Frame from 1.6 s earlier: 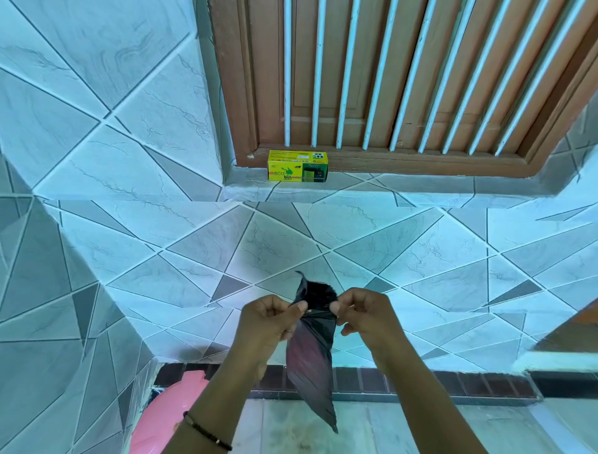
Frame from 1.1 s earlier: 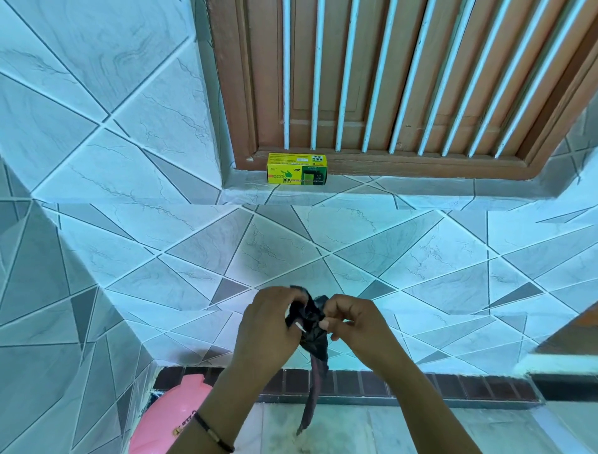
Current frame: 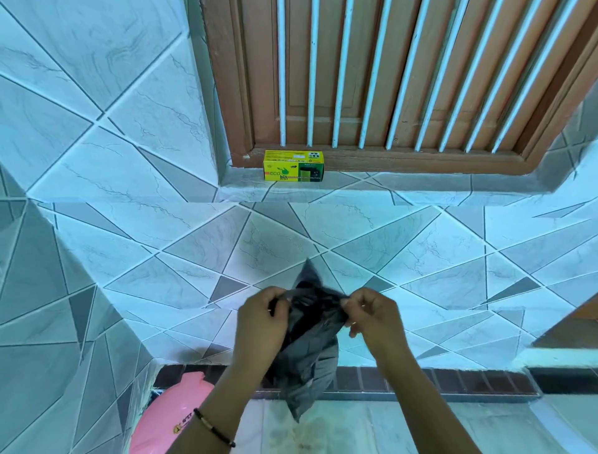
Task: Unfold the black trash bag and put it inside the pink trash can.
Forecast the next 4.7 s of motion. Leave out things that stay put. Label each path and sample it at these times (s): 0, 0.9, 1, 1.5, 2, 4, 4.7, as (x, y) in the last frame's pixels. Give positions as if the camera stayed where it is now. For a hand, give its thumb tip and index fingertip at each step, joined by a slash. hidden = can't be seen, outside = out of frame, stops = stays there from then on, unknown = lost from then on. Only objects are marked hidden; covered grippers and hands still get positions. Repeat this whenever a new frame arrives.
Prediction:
black trash bag: (306, 339) (324, 323) (324, 321) (293, 329) (320, 323) hidden (316, 383)
left hand: (282, 296)/(293, 296) (238, 320)/(234, 317) (233, 325)/(227, 321) (214, 302)/(210, 302) (295, 303)/(290, 309) unknown
right hand: (343, 302)/(348, 315) (379, 275)/(388, 286) (372, 274)/(384, 284) (371, 310)/(354, 318) (355, 294)/(336, 290) unknown

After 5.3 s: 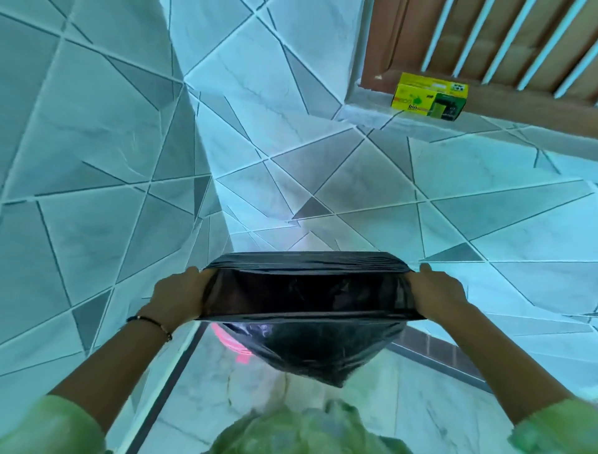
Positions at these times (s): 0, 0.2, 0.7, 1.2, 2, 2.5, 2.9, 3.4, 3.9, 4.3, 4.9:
black trash bag: (308, 304) (281, 289) (253, 278) (246, 284) (241, 306) (236, 282) (242, 295) (245, 297) (240, 304) (251, 307) (250, 324)
left hand: (211, 292)/(217, 269) (178, 280)/(185, 262) (149, 295)/(160, 267) (140, 300)/(152, 271) (149, 308)/(165, 287) (156, 291)/(162, 281) (180, 306)/(182, 298) (231, 315)/(245, 296) (216, 319)/(217, 303) (220, 317)/(223, 304) (205, 336)/(201, 336)
right hand: (413, 292)/(401, 280) (388, 278)/(382, 271) (362, 275)/(354, 274) (346, 274)/(340, 271) (329, 282)/(328, 280) (311, 274)/(308, 271) (305, 291)/(304, 291) (264, 310)/(256, 295) (244, 321)/(240, 305) (263, 315)/(266, 304) (298, 330)/(300, 330)

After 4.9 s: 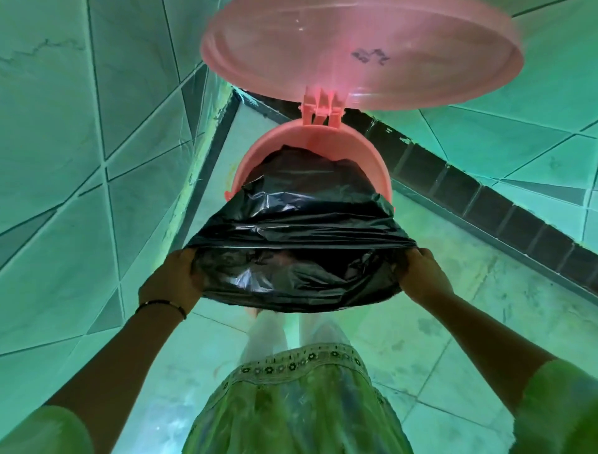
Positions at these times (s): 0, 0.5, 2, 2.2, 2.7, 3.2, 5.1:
black trash bag: (302, 239) (311, 204) (312, 198) (309, 200) (312, 198) (314, 197) (225, 177)
pink trash can lid: (361, 49) (361, 49) (361, 49) (361, 49) (361, 49) (361, 49) (313, 202)
left hand: (210, 264)/(201, 255) (233, 162)/(229, 157) (234, 185)/(241, 171) (219, 204)/(210, 175) (236, 249)/(244, 248) (228, 229)/(243, 230) (249, 271)/(278, 212)
right hand: (401, 263)/(399, 254) (395, 172)/(392, 165) (396, 243)/(386, 220) (381, 262)/(374, 243) (323, 283)/(319, 273) (384, 232)/(356, 230) (351, 262)/(335, 222)

